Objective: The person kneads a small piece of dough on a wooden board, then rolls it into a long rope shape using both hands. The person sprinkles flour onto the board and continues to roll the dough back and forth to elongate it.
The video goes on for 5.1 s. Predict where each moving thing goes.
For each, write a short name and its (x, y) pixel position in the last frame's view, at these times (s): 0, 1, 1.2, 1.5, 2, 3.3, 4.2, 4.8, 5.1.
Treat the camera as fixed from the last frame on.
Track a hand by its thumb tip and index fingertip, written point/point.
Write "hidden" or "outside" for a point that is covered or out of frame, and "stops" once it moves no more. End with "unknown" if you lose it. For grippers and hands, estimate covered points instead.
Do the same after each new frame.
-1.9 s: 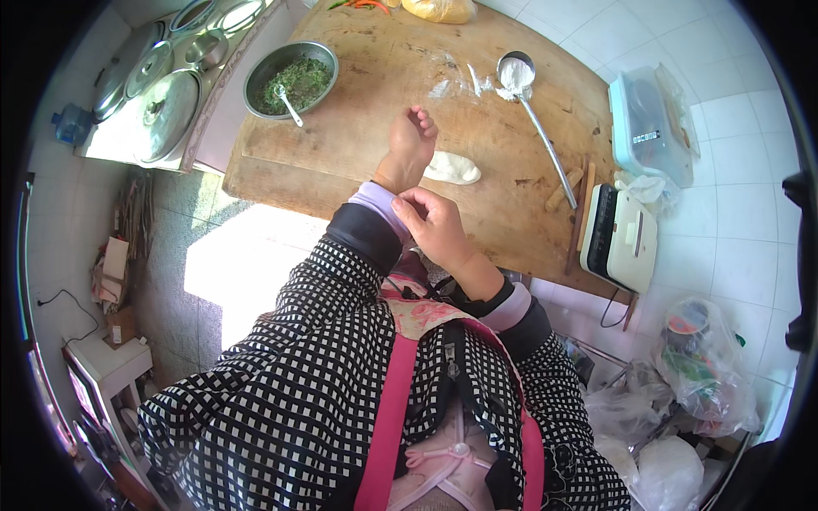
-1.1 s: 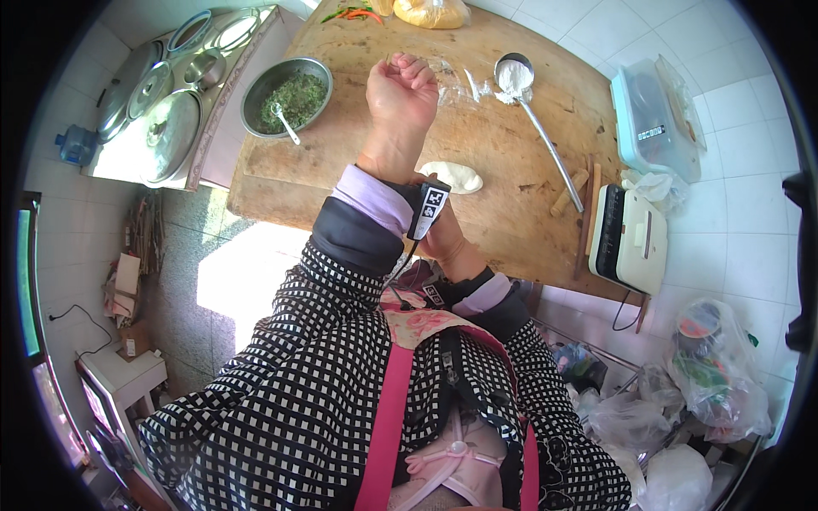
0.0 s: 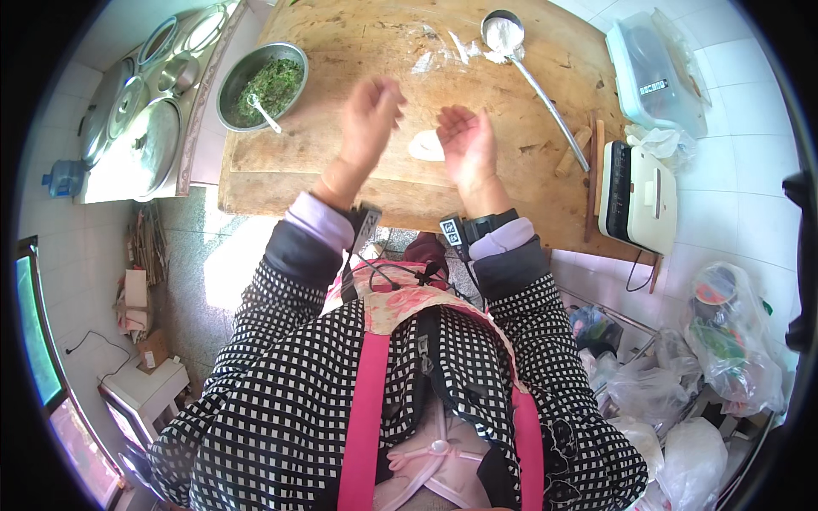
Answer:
white dough: (428, 146) (428, 146) (428, 146) (428, 146) hidden (463, 107) (464, 127) (475, 81) (459, 112)
left hand: (399, 87)/(396, 87) (479, 214)/(502, 222) (473, 226)/(498, 233) (483, 230)/(489, 233) (449, 147)/(447, 137) (441, 143)/(442, 133) (460, 156)/(452, 146) (465, 107)/(462, 93) (451, 136)/(452, 118)
right hand: (484, 110)/(455, 108) (422, 147)/(429, 148) (448, 130)/(443, 139) (455, 145)/(447, 151) (443, 148)/(446, 135) (448, 144)/(451, 139) (461, 156)/(454, 147) (463, 84)/(462, 78) (455, 113)/(450, 112)

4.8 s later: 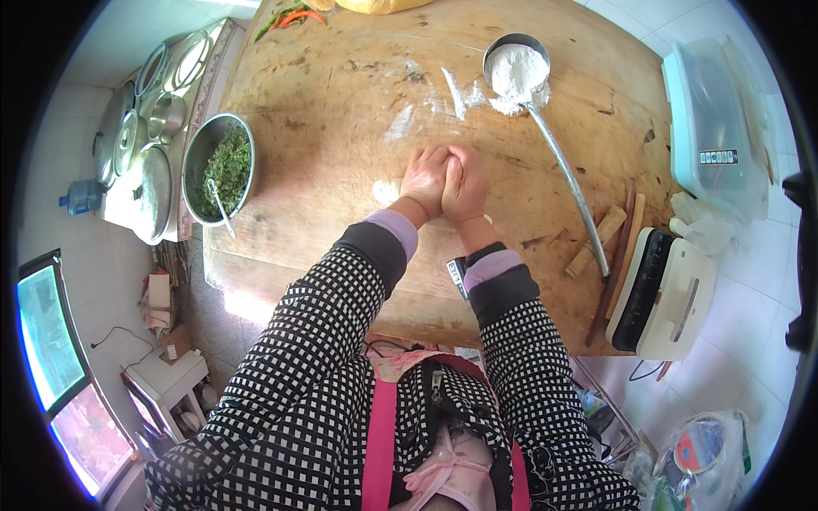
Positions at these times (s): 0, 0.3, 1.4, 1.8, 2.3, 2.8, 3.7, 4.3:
white dough: (432, 204) (417, 238) (420, 198) (416, 245) (444, 180) (435, 234) (461, 183) (419, 269)
left hand: (460, 179)/(456, 160) (438, 218)/(443, 190) (436, 158)/(444, 136) (423, 229)/(417, 204) (424, 147)/(424, 129) (429, 224)/(427, 198) (477, 147)/(462, 149) (430, 218)/(429, 202)
right hand: (451, 157)/(452, 144) (439, 197)/(436, 190) (449, 140)/(457, 144) (450, 233)/(457, 210) (483, 153)/(490, 137) (457, 224)/(464, 204) (477, 150)/(477, 164) (446, 179)/(451, 178)

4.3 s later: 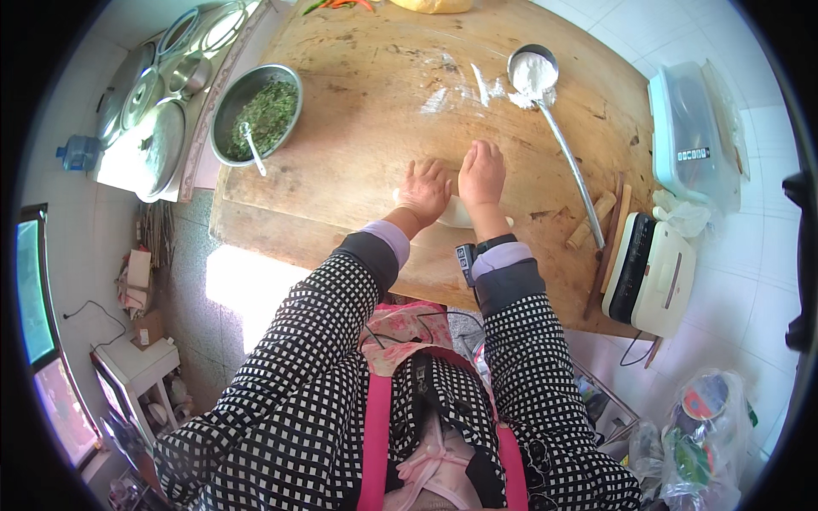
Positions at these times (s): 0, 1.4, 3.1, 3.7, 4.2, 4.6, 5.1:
white dough: (454, 213) (451, 218) (465, 189) (467, 183) (452, 189) (460, 170) (460, 185)
left hand: (450, 188)/(449, 175) (447, 220)/(436, 198) (467, 165)/(467, 151) (473, 165)/(465, 142) (451, 177)/(451, 157) (463, 135)/(463, 116) (461, 184)/(452, 166)
right hand: (470, 152)/(474, 152) (456, 217)/(467, 200) (485, 171)/(493, 156) (487, 168)/(493, 154) (455, 178)/(467, 165) (478, 134)/(479, 138) (468, 193)/(480, 176)

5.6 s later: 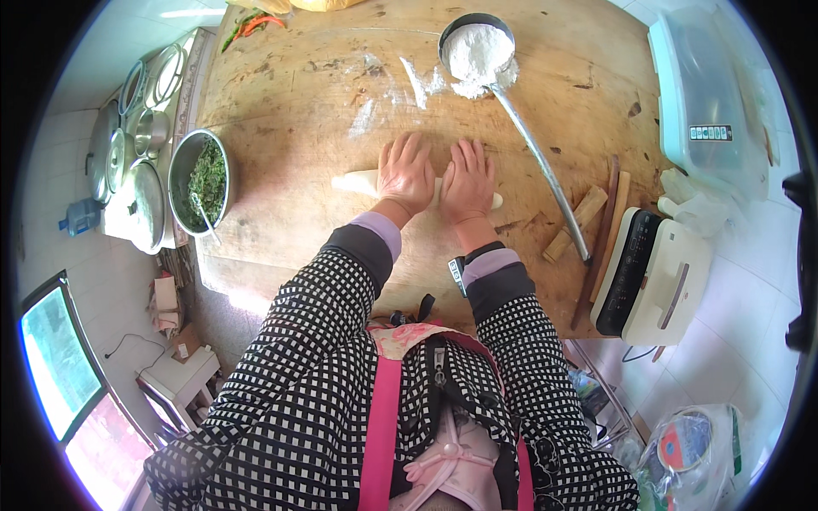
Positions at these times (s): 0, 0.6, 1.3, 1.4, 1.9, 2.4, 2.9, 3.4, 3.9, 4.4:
white dough: (427, 188) (427, 191) (406, 171) (408, 166) (401, 209) (408, 202) (408, 203) (407, 213) (403, 217) (407, 237)
long-handled metal ladle: (514, 118) (514, 118) (514, 118) (514, 118) (514, 118) (545, 95) (548, 75) (537, 22) (522, 29) (534, 33)
left hand: (426, 165)/(428, 147) (429, 194)/(424, 163) (392, 140)/(394, 121) (393, 131)/(393, 119) (375, 177)/(373, 181) (378, 171)/(377, 174) (374, 169)/(376, 170) (368, 174)/(368, 174) (405, 215)/(397, 185) (409, 268)/(410, 233)
right hand: (450, 166)/(454, 146) (447, 189)/(456, 168) (418, 136)/(424, 127) (422, 124)/(428, 124) (473, 174)/(482, 165) (616, 167)/(628, 166) (662, 92)/(668, 87) (616, 67)/(630, 66) (567, 81)/(577, 57) (372, 174)/(356, 157)

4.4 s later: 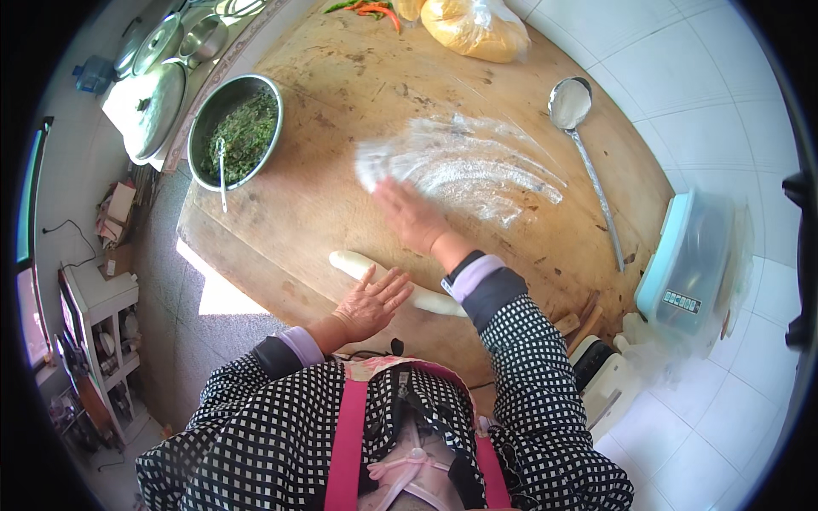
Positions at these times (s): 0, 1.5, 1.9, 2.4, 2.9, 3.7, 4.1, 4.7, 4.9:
white dough: (404, 289) (410, 250) (394, 283) (393, 278) (413, 263) (413, 258) (415, 256) stops
short pale wooden stick: (565, 326) (565, 326) (565, 326) (565, 326) (559, 327) (627, 311) (616, 316) stops
dark brown thin rolling pin: (585, 317) (585, 317) (585, 317) (585, 317) (585, 317) (585, 317) (572, 352) (606, 382) (642, 424)
left hand: (393, 316)/(409, 287) (376, 246)/(408, 237) (379, 273)/(407, 254) (388, 273)/(404, 241) (414, 278)/(429, 250) (420, 263)/(435, 239) (424, 263)/(435, 237) (423, 256)/(436, 231) (422, 256)/(434, 231)
right hand: (400, 219)/(394, 195) (433, 265)/(428, 249) (430, 284)/(450, 264) (404, 276)/(422, 258) (533, 323)/(543, 334) (611, 294)/(612, 297) (519, 369)/(529, 376) (539, 402)/(548, 406) (580, 436)/(586, 440)

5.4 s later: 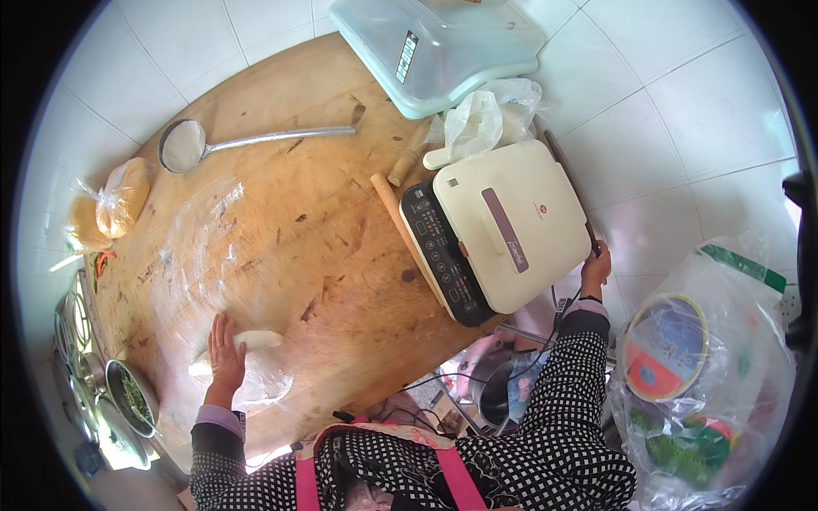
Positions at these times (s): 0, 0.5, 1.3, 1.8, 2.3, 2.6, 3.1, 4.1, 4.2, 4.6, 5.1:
white dough: (238, 345) (237, 347) (252, 358) (238, 341) (263, 371) (244, 335) (270, 375) (253, 354) (244, 344) (262, 364) (242, 364)
left hand: (242, 344)/(231, 319) (247, 340)/(233, 318) (253, 370)/(235, 347) (207, 322)/(187, 306) (254, 390)/(223, 371) (198, 320)/(176, 308) (247, 399)/(221, 381) (200, 369)/(178, 359) (198, 361)/(177, 350) (242, 398)/(236, 381) (215, 374)/(206, 352)
right hand: (590, 245)/(595, 240) (587, 243)/(590, 240) (254, 365)/(247, 340) (236, 314)/(235, 282) (289, 370)/(282, 338) (259, 287)/(260, 255) (309, 357)/(301, 327) (296, 285)/(297, 253) (285, 273)/(288, 241) (241, 374)/(229, 345) (240, 346)/(230, 319)

